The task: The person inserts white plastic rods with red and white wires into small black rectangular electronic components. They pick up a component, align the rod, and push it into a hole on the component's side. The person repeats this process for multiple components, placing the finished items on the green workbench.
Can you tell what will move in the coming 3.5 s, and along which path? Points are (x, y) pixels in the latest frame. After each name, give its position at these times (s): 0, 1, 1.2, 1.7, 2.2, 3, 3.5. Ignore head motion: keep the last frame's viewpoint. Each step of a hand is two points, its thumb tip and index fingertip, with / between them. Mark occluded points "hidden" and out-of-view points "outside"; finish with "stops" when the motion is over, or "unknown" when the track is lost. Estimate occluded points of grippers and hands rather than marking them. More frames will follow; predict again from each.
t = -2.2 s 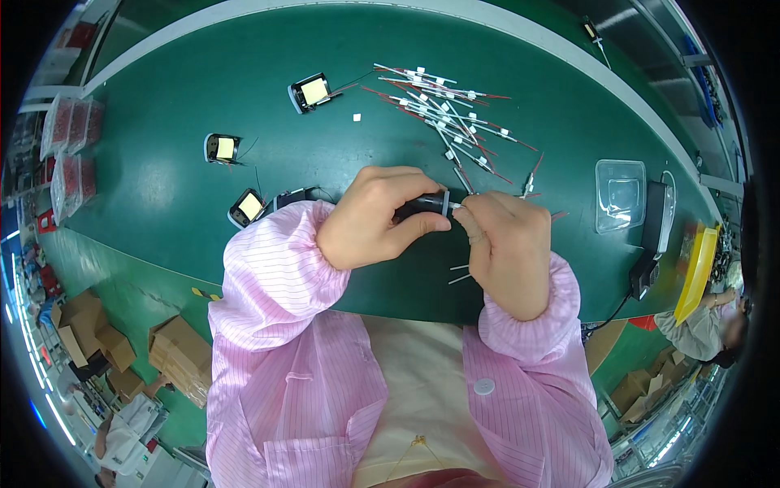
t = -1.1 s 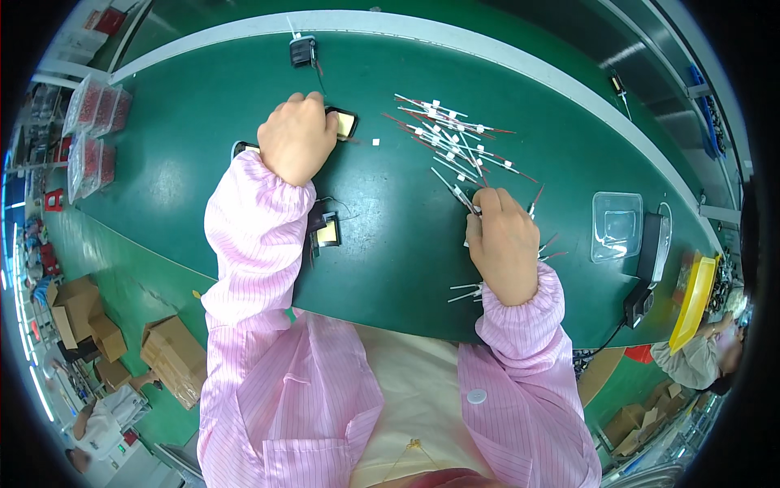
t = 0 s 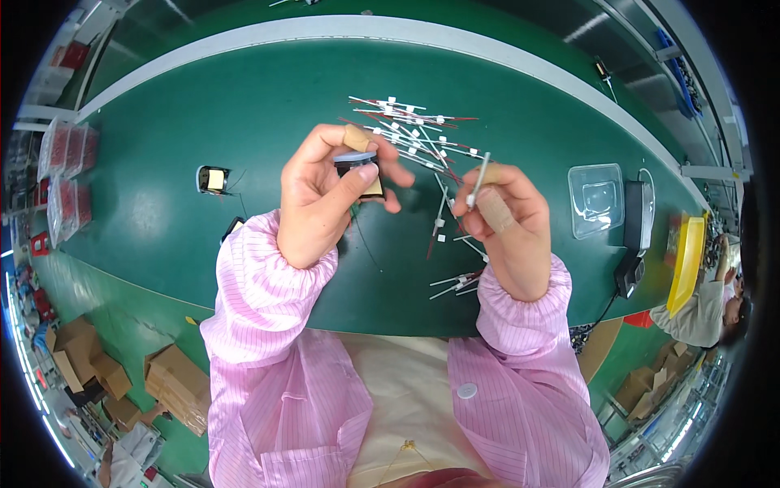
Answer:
black rectangular component: (360, 174) (386, 222) (379, 215) (382, 217) (388, 212) (383, 216) (384, 219)
white plastic rod with wires: (477, 187) (450, 225) (469, 212) (484, 218) (486, 225) (468, 248) (460, 247)
left hand: (370, 166)/(371, 150) (419, 245)/(422, 246) (406, 237)/(408, 238) (412, 233)/(425, 204) (403, 227)/(402, 190) (395, 232)/(397, 199) (399, 231)/(401, 201)
right hand: (479, 196)/(468, 177) (428, 241)/(427, 224) (442, 231)/(443, 208) (439, 224)/(442, 217) (432, 217)/(433, 210) (423, 230)/(432, 223) (419, 233)/(434, 225)

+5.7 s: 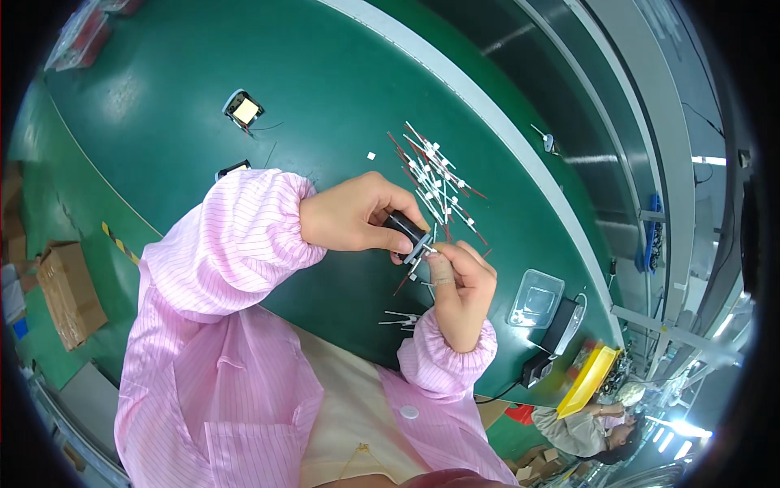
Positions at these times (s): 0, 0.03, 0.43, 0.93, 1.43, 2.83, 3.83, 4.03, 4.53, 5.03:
black rectangular component: (407, 233) (407, 233) (405, 234) (411, 209) outside hidden hidden hidden hidden hidden
black rectangular component: (244, 110) (244, 110) (244, 110) (244, 110) (244, 110) (381, 213) (370, 231) (375, 226) (373, 228) (376, 221)
white plastic rod with wires: (433, 250) (433, 251) (433, 249) (440, 234) (585, 131) stops
left hand: (405, 251)/(425, 237) (405, 251)/(425, 239) (405, 254)/(421, 239) (410, 229)/(425, 214) (302, 79)/(298, 42) (398, 230)/(413, 223) (403, 255)/(401, 251) (396, 248)/(397, 248) stops
right hand: (429, 255)/(431, 252) (426, 256)/(428, 253) (428, 250)/(428, 247) (452, 246)/(454, 223) (429, 244)/(439, 233) (468, 235)/(476, 218) (430, 244)/(430, 231) (428, 246)/(424, 239) (446, 252)/(442, 245) (415, 254)/(416, 245)

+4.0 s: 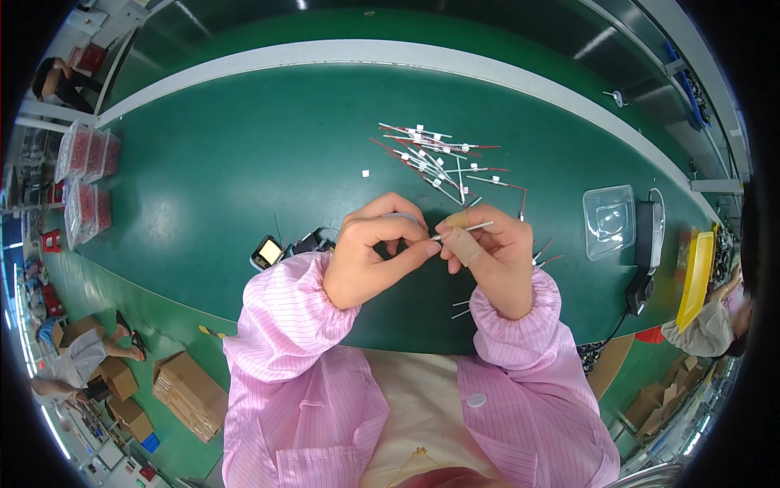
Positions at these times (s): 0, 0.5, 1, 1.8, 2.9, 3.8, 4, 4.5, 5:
black rectangular component: (392, 238) (387, 243) (387, 235) (382, 228) (393, 232) (393, 232) (393, 221) (412, 244) (412, 249)
white plastic rod with wires: (461, 231) (481, 224) (482, 226) (483, 232) (486, 232) (487, 235) (512, 222) (499, 256) (494, 271)
left hand: (425, 246)/(425, 247) (419, 252)/(423, 255) (417, 252)/(420, 252) (413, 242)/(419, 237) (423, 243)/(429, 238) (421, 239)/(426, 232) (413, 234)/(413, 183) (424, 259)/(429, 221) (425, 263)/(428, 227)
right hand: (447, 233)/(441, 228) (469, 230)/(463, 225) (440, 247)/(437, 237) (439, 241)/(440, 234) (444, 237)/(443, 232) (443, 235)/(444, 230) (467, 218)/(468, 216) (449, 250)/(451, 243) (446, 256)/(453, 249)

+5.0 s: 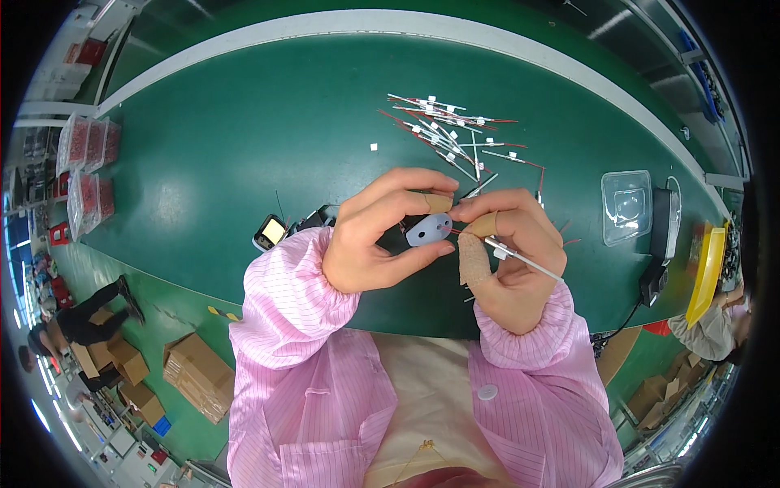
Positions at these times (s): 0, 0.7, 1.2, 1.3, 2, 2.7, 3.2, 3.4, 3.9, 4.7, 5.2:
black rectangular component: (425, 229) (427, 233) (427, 234) (428, 235) (417, 216) (422, 224) (412, 220) (394, 222) outside outside hidden
black rectangular component: (312, 220) (312, 220) (312, 220) (312, 220) (312, 220) (312, 220) (312, 220) (312, 220) (312, 220) (336, 190) (398, 189)
white plastic rod with wires: (513, 255) (494, 265) (490, 265) (485, 265) (453, 215) (457, 226) (445, 220) (432, 225) outside stops
left hand: (438, 244)/(442, 205) (436, 239)/(447, 209) (440, 239)/(449, 207) (440, 239)/(450, 207) (432, 240)/(440, 196) (429, 247)/(439, 211) (423, 238)/(431, 209) (402, 245)/(413, 208) (316, 155)/(279, 89) (325, 198)/(343, 168) (404, 195)/(411, 164)
right hand: (462, 237)/(470, 230) (456, 241)/(469, 234) (455, 242)/(465, 234) (453, 240)/(462, 231) (460, 223)/(458, 211) (465, 234)/(465, 234) (452, 231)/(459, 229) (444, 234)/(444, 218) (470, 188)/(466, 150) (479, 186)/(481, 176) (488, 197)/(486, 190)

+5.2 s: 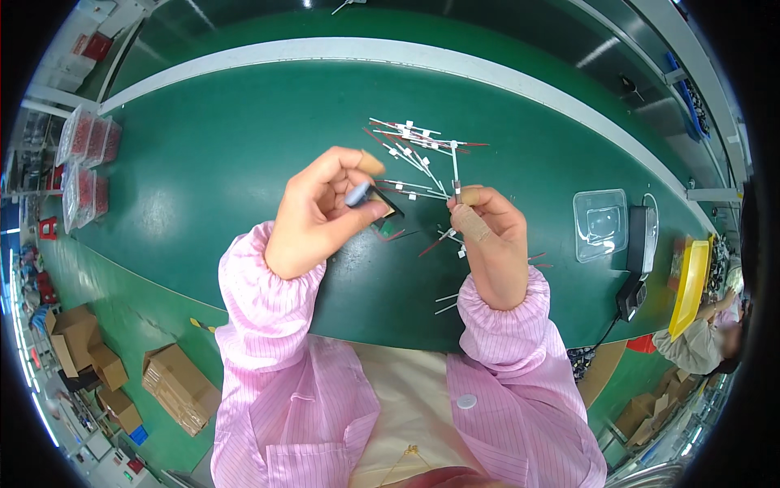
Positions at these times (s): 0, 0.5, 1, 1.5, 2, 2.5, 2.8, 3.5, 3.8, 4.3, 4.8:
black rectangular component: (370, 201) (379, 218) (382, 220) (380, 231) (377, 230) (382, 233) (386, 235) (407, 226) (410, 230) (409, 232) (411, 237)
white plastic rod with wires: (456, 183) (425, 203) (429, 214) (445, 231) (463, 227) (468, 224) (472, 231) (496, 240) (494, 255) (483, 258) (463, 257)
left hand: (377, 208)/(384, 180) (415, 228)/(421, 206) (407, 220)/(405, 203) (411, 251)/(418, 247) (408, 246)/(412, 248) (405, 237)/(410, 232) (411, 239)/(416, 234) (423, 245)/(416, 211) (423, 246)/(420, 211) (415, 245)/(419, 212) (422, 245)/(423, 215)
right hand: (455, 212)/(453, 206) (425, 230)/(423, 220) (425, 224)/(423, 208) (433, 238)/(429, 228) (448, 235)/(447, 223) (426, 241)/(426, 229) (430, 240)/(429, 231) (446, 236)/(449, 228) (447, 243)/(451, 236) (440, 241)/(447, 236) (431, 241)/(440, 232)

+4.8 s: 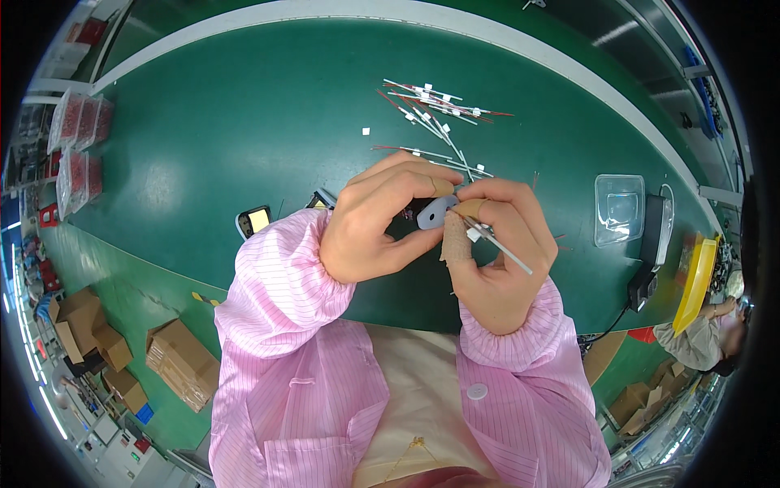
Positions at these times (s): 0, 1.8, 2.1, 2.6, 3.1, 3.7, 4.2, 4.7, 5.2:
black rectangular component: (430, 212) (340, 143) (265, 14) (242, 53) stops
black rectangular component: hidden (320, 214) (320, 214) (346, 189) (383, 208) (380, 212) (386, 220) (378, 217) (384, 213)
white plastic rod with wires: (489, 238) (399, 142) (288, 2) (254, 26) stops
white plastic rod with wires: hidden hidden hidden (484, 181) (474, 206) (459, 207) (464, 210) (486, 203) (493, 195)
left hand: (441, 222)/(446, 189) (361, 158)/(366, 133) (269, 58)/(220, 10) (349, 197)/(349, 167) (402, 174)/(422, 178) (428, 230)/(431, 228) (424, 236)/(431, 238) (414, 229)/(421, 227) (405, 228)/(417, 218)
right hand: (452, 218)/(465, 209) (458, 200)/(477, 159) (453, 194)/(447, 158) (475, 179)/(476, 164) (512, 188)/(507, 174) (457, 207)/(447, 198) (456, 213)/(447, 204) (435, 227)/(436, 208) (447, 207)/(444, 200)

